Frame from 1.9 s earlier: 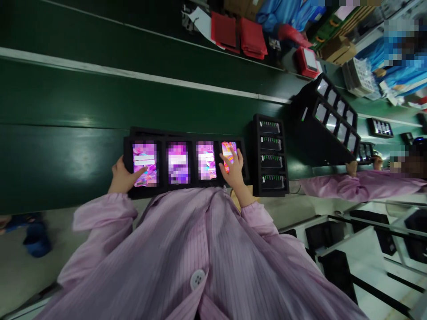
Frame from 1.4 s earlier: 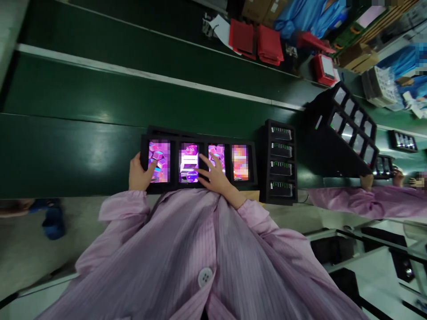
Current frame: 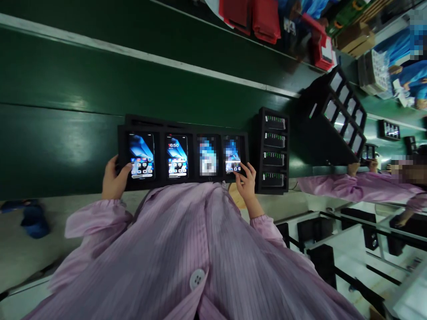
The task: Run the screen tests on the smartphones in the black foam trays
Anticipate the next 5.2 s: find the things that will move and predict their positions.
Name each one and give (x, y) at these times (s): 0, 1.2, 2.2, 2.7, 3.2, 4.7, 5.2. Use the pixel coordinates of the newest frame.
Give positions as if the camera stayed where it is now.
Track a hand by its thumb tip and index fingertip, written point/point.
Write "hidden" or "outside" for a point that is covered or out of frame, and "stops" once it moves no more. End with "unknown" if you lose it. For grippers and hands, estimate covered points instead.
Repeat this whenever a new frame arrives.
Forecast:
left hand: (129, 161)/(121, 153) (141, 175)/(121, 156) (147, 175)/(123, 150) (140, 163)/(122, 149) (139, 158)/(123, 147) (143, 156)/(125, 140) (132, 148)/(126, 138)
right hand: (235, 175)/(229, 174) (188, 173)/(182, 169) (176, 170)/(174, 162) (173, 169)/(171, 158) (178, 166)/(176, 159) (179, 167)/(176, 155) (181, 162)/(180, 148)

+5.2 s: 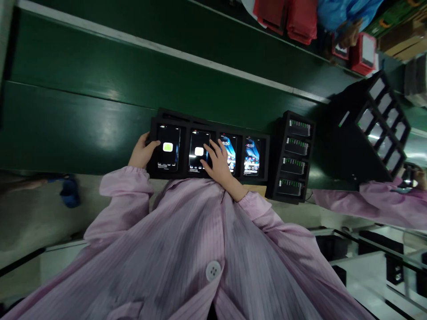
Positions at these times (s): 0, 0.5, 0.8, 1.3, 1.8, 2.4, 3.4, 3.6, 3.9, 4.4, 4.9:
left hand: (157, 140)/(152, 131) (157, 137)/(154, 130) (160, 137)/(155, 130) (152, 140)/(152, 134) (156, 154)/(152, 137) (154, 160)/(152, 138) (155, 139)/(149, 133) (152, 137)/(148, 134) (152, 142)/(150, 138) (172, 151)/(174, 149) (196, 166)/(198, 166)
right hand: (199, 159)/(200, 144) (200, 158)/(201, 145) (199, 156)/(201, 144) (199, 154)/(200, 143) (205, 164)/(203, 154) (202, 165)/(198, 164) (202, 156)/(202, 146) (225, 158)/(222, 151) (253, 175)/(246, 171) (227, 171)/(222, 169) (245, 168)/(262, 155)

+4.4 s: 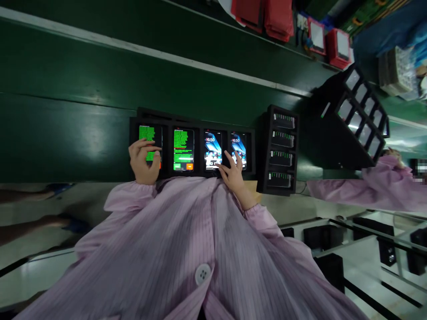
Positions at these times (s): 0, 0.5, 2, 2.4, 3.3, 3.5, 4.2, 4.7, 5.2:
left hand: (157, 151)/(159, 149) (183, 165)/(185, 165) (205, 165)/(202, 153) (202, 166)/(200, 154) (200, 162)/(194, 149) (200, 161)/(195, 149) (197, 160)/(191, 146) (199, 155)/(192, 142) (194, 162)/(186, 149)
right hand: (217, 168)/(212, 166) (235, 164)/(251, 150) (230, 154)/(245, 144) (229, 153)/(244, 143) (220, 158)/(219, 151) (222, 157)/(221, 150) (226, 149)/(227, 142) (233, 150)/(230, 145) (232, 152)/(227, 148)

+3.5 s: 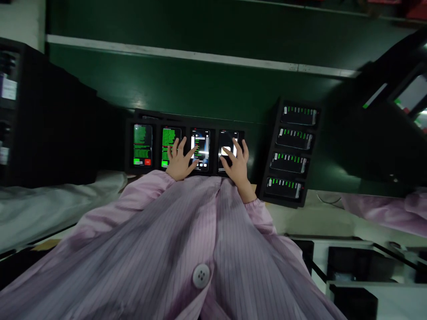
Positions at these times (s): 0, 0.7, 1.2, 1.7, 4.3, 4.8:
black foam tray with four smartphones: (186, 148) (186, 148) (186, 148) (186, 148) hidden (320, 160)
left hand: (198, 159)/(196, 147) (195, 157)/(192, 143) (196, 153)/(192, 139) (191, 159)/(187, 146) unknown
right hand: (219, 156)/(219, 149) (225, 148)/(228, 140) (232, 150)/(231, 143) (231, 151)/(227, 146) unknown

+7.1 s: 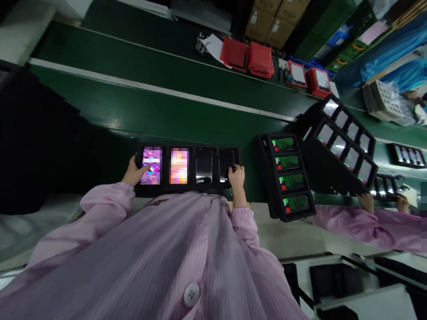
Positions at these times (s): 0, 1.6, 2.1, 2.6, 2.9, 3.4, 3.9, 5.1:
right hand: (230, 168)/(230, 165) (223, 169)/(222, 176) (209, 168)/(206, 166) (180, 181)/(180, 181) (187, 175)/(182, 173) (205, 181)/(206, 184) (227, 180)/(222, 179) (227, 169)/(223, 168)

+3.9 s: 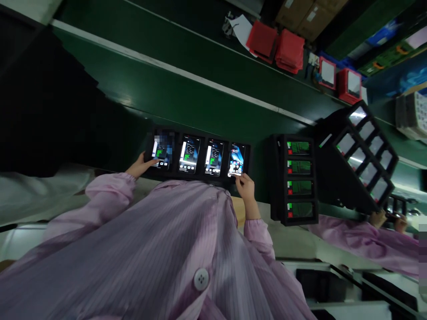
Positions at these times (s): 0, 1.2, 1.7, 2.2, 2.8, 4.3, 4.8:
left hand: (158, 158)/(147, 149) (161, 152)/(143, 142) (162, 153)/(143, 141) (162, 153)/(143, 139) (158, 151)/(147, 139) unknown
right hand: (235, 175)/(229, 174) (236, 165)/(232, 163) (239, 165)/(235, 162) (236, 164)/(233, 161) (218, 161)/(215, 161) (191, 158)/(191, 159) (190, 158)/(189, 157)

